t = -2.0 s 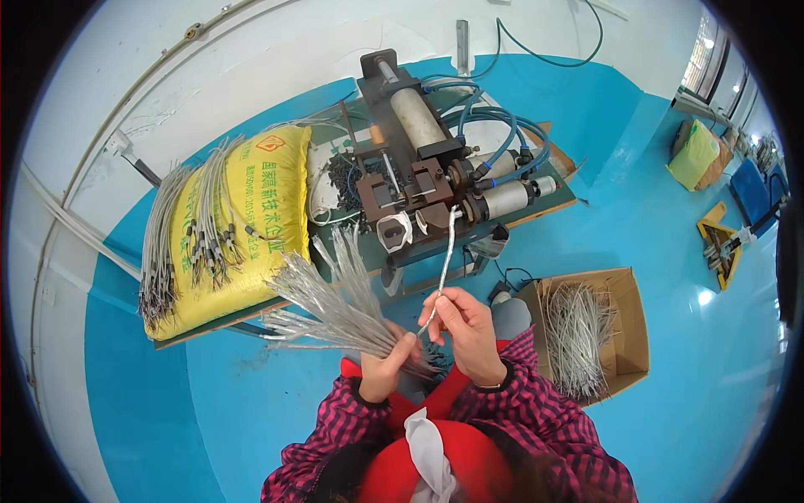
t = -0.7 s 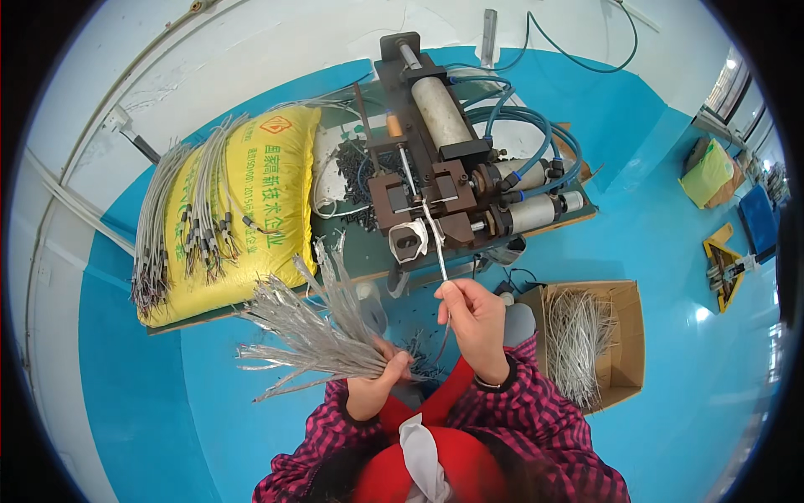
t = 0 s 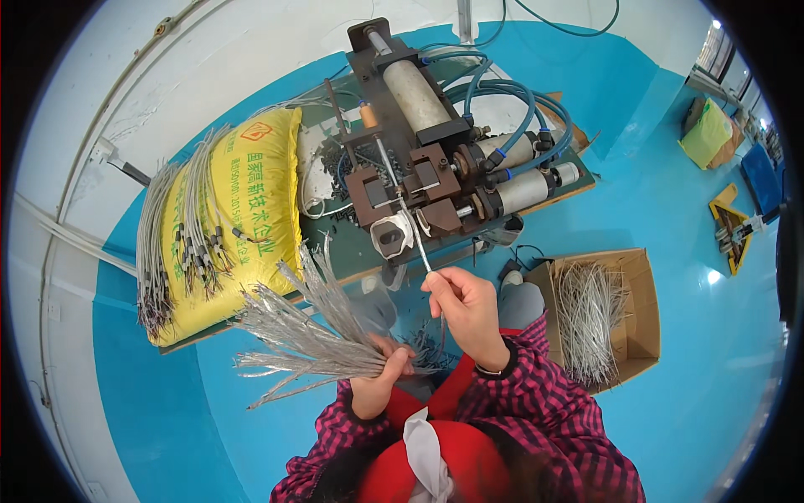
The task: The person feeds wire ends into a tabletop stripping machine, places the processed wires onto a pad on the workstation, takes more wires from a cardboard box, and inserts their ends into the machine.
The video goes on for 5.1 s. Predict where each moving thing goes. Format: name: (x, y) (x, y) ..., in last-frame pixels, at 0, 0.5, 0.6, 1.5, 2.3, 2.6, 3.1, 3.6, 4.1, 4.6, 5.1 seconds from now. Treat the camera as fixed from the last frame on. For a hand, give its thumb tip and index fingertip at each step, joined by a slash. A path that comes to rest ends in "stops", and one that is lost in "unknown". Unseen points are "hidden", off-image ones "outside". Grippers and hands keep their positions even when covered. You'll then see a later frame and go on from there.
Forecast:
large bundle of silver wires: (332, 345) (332, 346) (332, 345) (355, 329) (327, 345) (328, 348) (330, 349) (332, 348) (344, 338) (345, 333) (354, 328)
small bunch of silver wires: (428, 269) (428, 271) (427, 271) (410, 351) (438, 282) (445, 275) (441, 274) (441, 274) (442, 298) (443, 294) (412, 357)
left hand: (401, 349)/(392, 357) (401, 350)/(392, 357) (402, 351)/(392, 357) (422, 358)/(418, 348) (395, 343)/(393, 351) (398, 349)/(394, 357) (402, 350)/(398, 357) (403, 351)/(399, 358) (413, 348)/(410, 356) (414, 350)/(410, 357) (426, 357)/(426, 344)
right hand: (433, 277)/(426, 288) (432, 278)/(425, 288) (430, 279)/(424, 287) (402, 355)/(403, 342) (440, 287)/(440, 312) (437, 277)/(441, 306) (431, 275)/(439, 305) (435, 278)/(440, 304) (446, 305)/(441, 323) (445, 306)/(439, 324) (396, 362)/(406, 347)

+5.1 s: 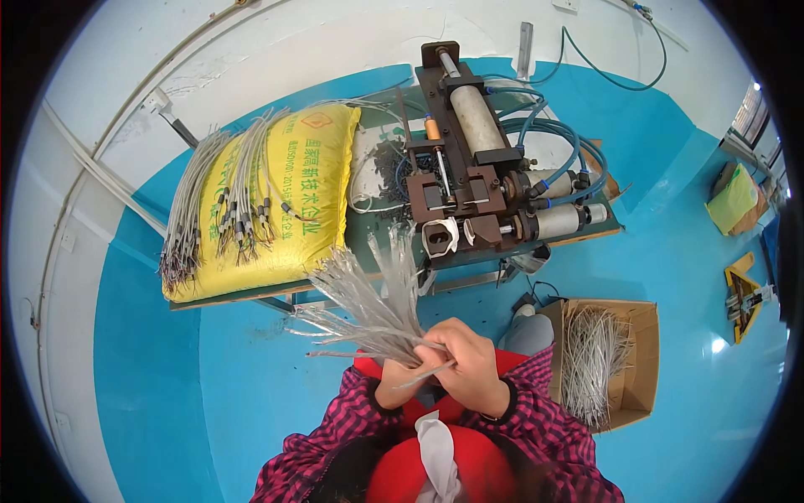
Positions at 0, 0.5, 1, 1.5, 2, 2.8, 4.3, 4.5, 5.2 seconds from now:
large bundle of silver wires: (383, 317) (369, 323) (357, 325) (359, 327) (358, 328) (363, 324) (388, 317) (392, 318) (355, 321)
small bunch of silver wires: (433, 352) (471, 306) (486, 297) (486, 296) (488, 298) (494, 301) (442, 330) (443, 330) (493, 294)
left hand: (443, 357)/(444, 346) (433, 349)/(430, 348) (417, 339)/(415, 348) (420, 342)/(418, 350) (422, 345)/(418, 352) (427, 345)/(424, 354) (445, 354)/(443, 338) (447, 355)/(444, 338) (416, 337)/(412, 343)
right hand: (418, 354)/(430, 342) (452, 330)/(451, 326) (478, 302)/(471, 305) (470, 301)/(466, 304) (469, 300)/(467, 308) (490, 311)/(480, 310) (434, 343)/(440, 333) (434, 339)/(437, 327) (468, 296)/(461, 292)

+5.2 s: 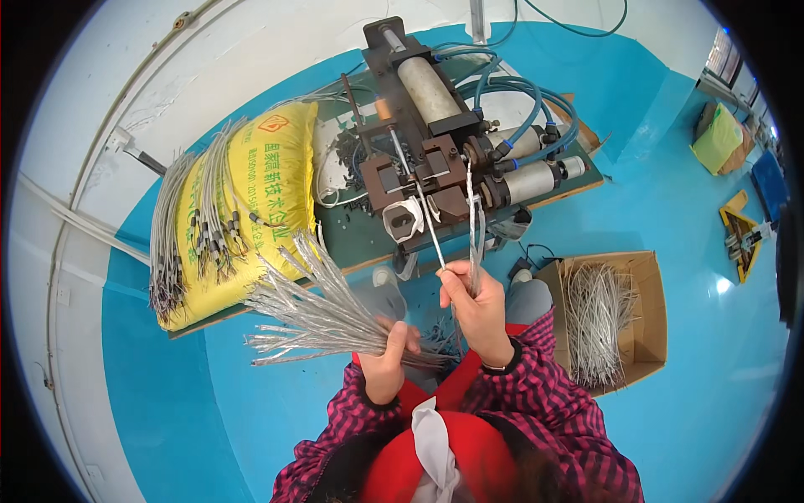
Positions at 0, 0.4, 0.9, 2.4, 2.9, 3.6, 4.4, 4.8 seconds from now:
large bundle of silver wires: (337, 319) (341, 318) (339, 320) (335, 324) (333, 322) (340, 319) (347, 316) (362, 302)
small bunch of silver wires: (474, 269) (471, 266) (470, 268) (454, 287) (469, 281) (468, 279) (466, 301) (421, 331)
right hand: (447, 275)/(440, 272) (449, 272)/(440, 270) (447, 273)/(439, 273) (437, 302)/(435, 300) (448, 286)/(443, 286) (444, 291)/(440, 293) (451, 308)/(444, 307) (407, 337)/(418, 317)

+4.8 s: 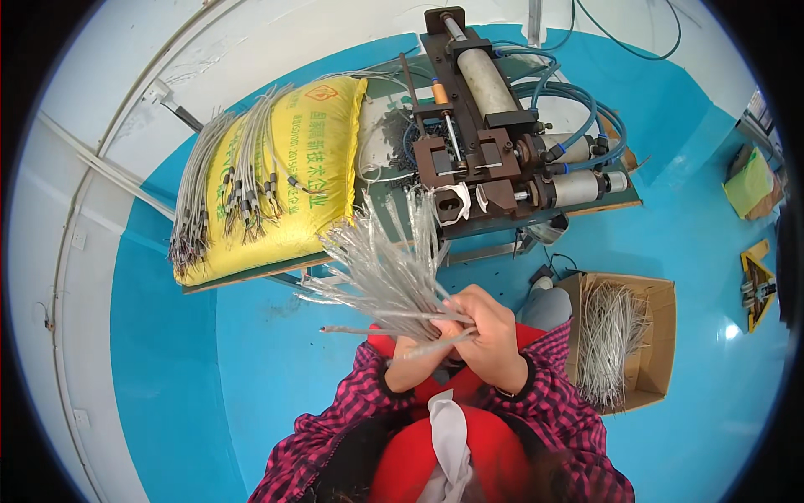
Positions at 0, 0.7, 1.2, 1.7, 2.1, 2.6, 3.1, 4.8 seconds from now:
large bundle of silver wires: (394, 282) (360, 300) (366, 303) (366, 302) (364, 303) (380, 293) (404, 290) (368, 304)
small bunch of silver wires: (450, 319) (523, 275) (516, 272) (513, 272) (509, 270) (495, 299) (459, 326) (507, 266)
left hand: (461, 333)/(461, 320) (420, 307)/(427, 316) (430, 313)/(433, 322) (430, 314)/(433, 322) (428, 312)/(432, 323) (449, 322)/(445, 330) (465, 342)/(466, 325) (432, 316)/(434, 323)
right hand: (435, 323)/(449, 305) (497, 279)/(487, 278) (489, 275)/(482, 277) (487, 275)/(480, 275) (486, 272)/(479, 274) (474, 315)/(476, 308) (449, 322)/(459, 311) (483, 267)/(477, 274)

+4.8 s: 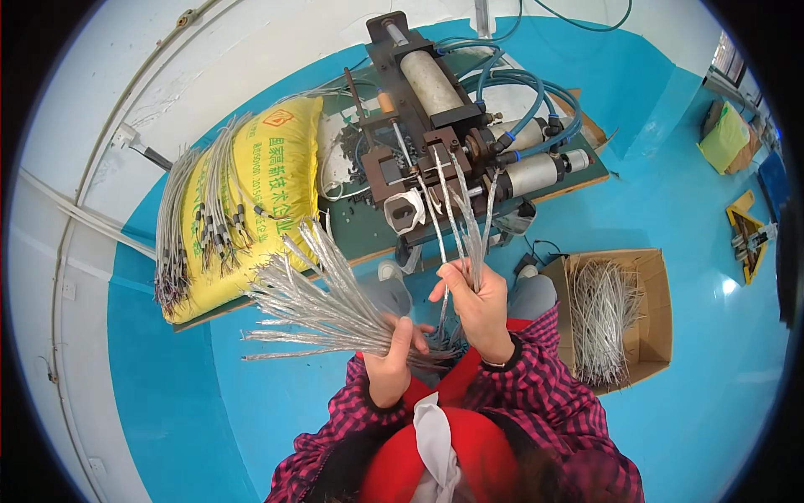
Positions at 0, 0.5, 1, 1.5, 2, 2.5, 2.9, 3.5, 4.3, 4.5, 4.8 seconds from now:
large bundle of silver wires: (342, 319) (342, 319) (340, 320) (348, 309) (371, 301) (348, 325) (319, 318) (331, 321) stops
small bunch of silver wires: (474, 263) (473, 262) (469, 264) (482, 294) (436, 320) (466, 289) (512, 268) (479, 254) (485, 243) stops
left hand: (406, 323)/(408, 329) (406, 323)/(409, 329) (406, 323)/(408, 331) (413, 324)/(416, 331) (441, 343)/(438, 320) (418, 327)/(424, 330) (369, 313)/(381, 320) (391, 318)/(397, 323) stops
right hand: (448, 268)/(444, 275) (448, 266)/(444, 274) (445, 265)/(441, 273) (456, 302)/(446, 300) (428, 335)/(428, 311) (435, 302)/(430, 298) (489, 264)/(477, 261) (452, 256)/(444, 262) (457, 246)/(449, 252) stops

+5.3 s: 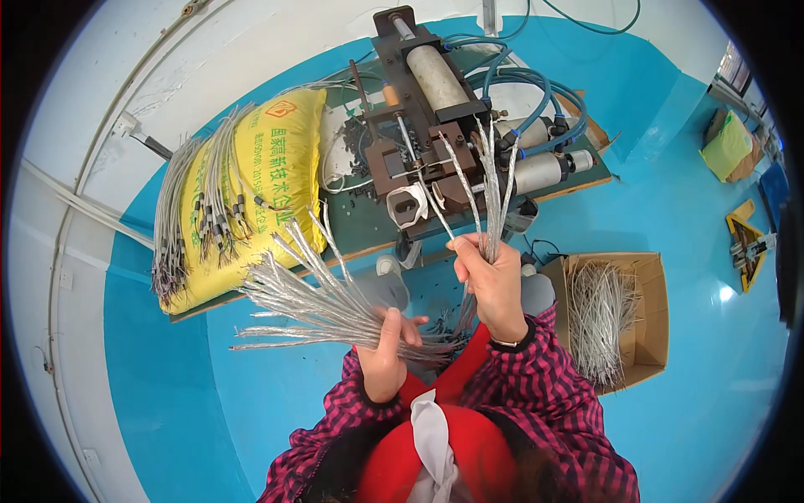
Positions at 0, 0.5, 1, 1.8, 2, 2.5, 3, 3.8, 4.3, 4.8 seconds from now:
large bundle of silver wires: (332, 313) (330, 313) (334, 312) (337, 311) (331, 313) (323, 310) (317, 305) (321, 320) (335, 316) (403, 286)
small bunch of silver wires: (490, 239) (485, 239) (493, 259) (534, 263) (557, 252) (588, 257) (627, 267) (663, 272) (645, 271) (585, 278)
left hand: (394, 312)/(401, 324) (391, 312)/(399, 323) (402, 315)/(403, 322) (398, 317)/(403, 323) (389, 316)/(395, 324) (376, 313)/(384, 328) (371, 311)/(378, 325) (378, 321)/(386, 332) (400, 323)/(406, 328) (455, 332)/(455, 333)
right hand: (461, 241)/(451, 247) (458, 242)/(448, 248) (468, 268)/(454, 276) (523, 258)/(510, 294) (555, 249)/(541, 280) (592, 243)/(579, 270) (644, 248)/(626, 269) (739, 257)/(729, 269) (735, 239)/(725, 256) (696, 193)/(677, 237)

